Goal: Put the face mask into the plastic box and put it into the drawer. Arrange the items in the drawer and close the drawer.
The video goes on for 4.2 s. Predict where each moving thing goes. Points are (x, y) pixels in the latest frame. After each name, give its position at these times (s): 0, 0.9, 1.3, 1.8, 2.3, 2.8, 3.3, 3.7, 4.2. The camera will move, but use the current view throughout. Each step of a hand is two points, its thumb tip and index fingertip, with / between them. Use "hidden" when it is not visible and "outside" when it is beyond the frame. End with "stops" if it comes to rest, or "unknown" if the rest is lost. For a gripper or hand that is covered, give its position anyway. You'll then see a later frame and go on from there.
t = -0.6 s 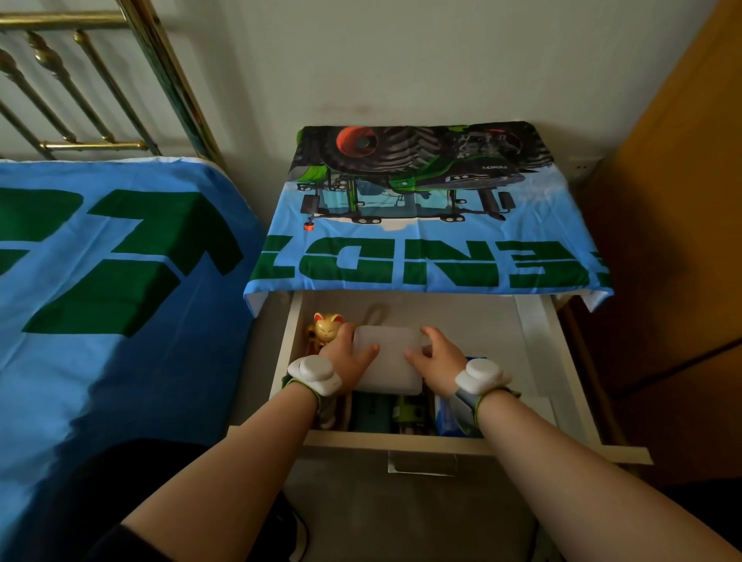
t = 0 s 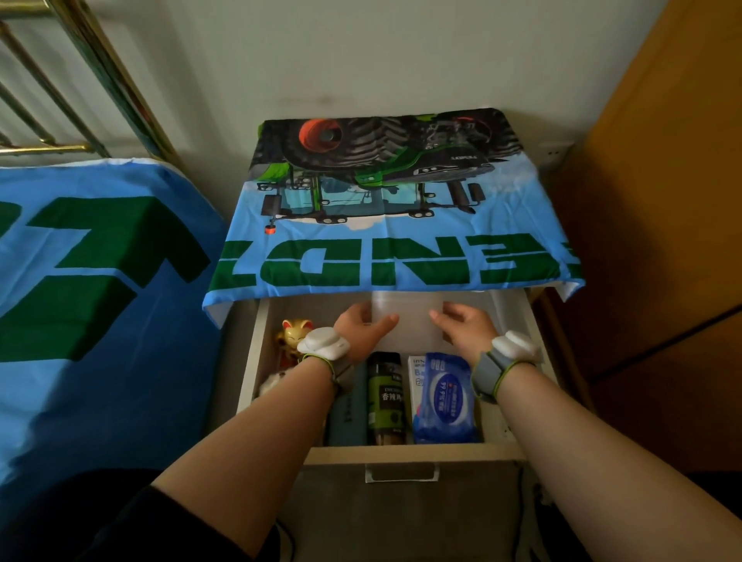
translucent plastic box: (407, 321) (507, 327) (513, 318) (509, 352) (511, 377) (511, 377) (511, 377) hidden hidden
white nightstand drawer: (402, 452) (402, 452) (402, 452) (402, 452) (402, 452) (402, 444) (398, 390) (395, 345) (391, 308)
left hand: (395, 315)/(374, 304) (475, 344)/(456, 299) (467, 371)/(449, 315) (446, 352)/(437, 343) (436, 365)/(425, 326) (401, 456)/(389, 368) (394, 394)/(392, 332) (390, 344)/(392, 273) (376, 307)/(367, 254)
right hand: (429, 312)/(435, 305) (494, 352)/(513, 298) (497, 349)/(505, 292) (498, 373)/(491, 326) (464, 384)/(474, 321) (438, 460)/(436, 374) (432, 395)/(435, 324) (426, 334)/(428, 272) (434, 281)/(420, 252)

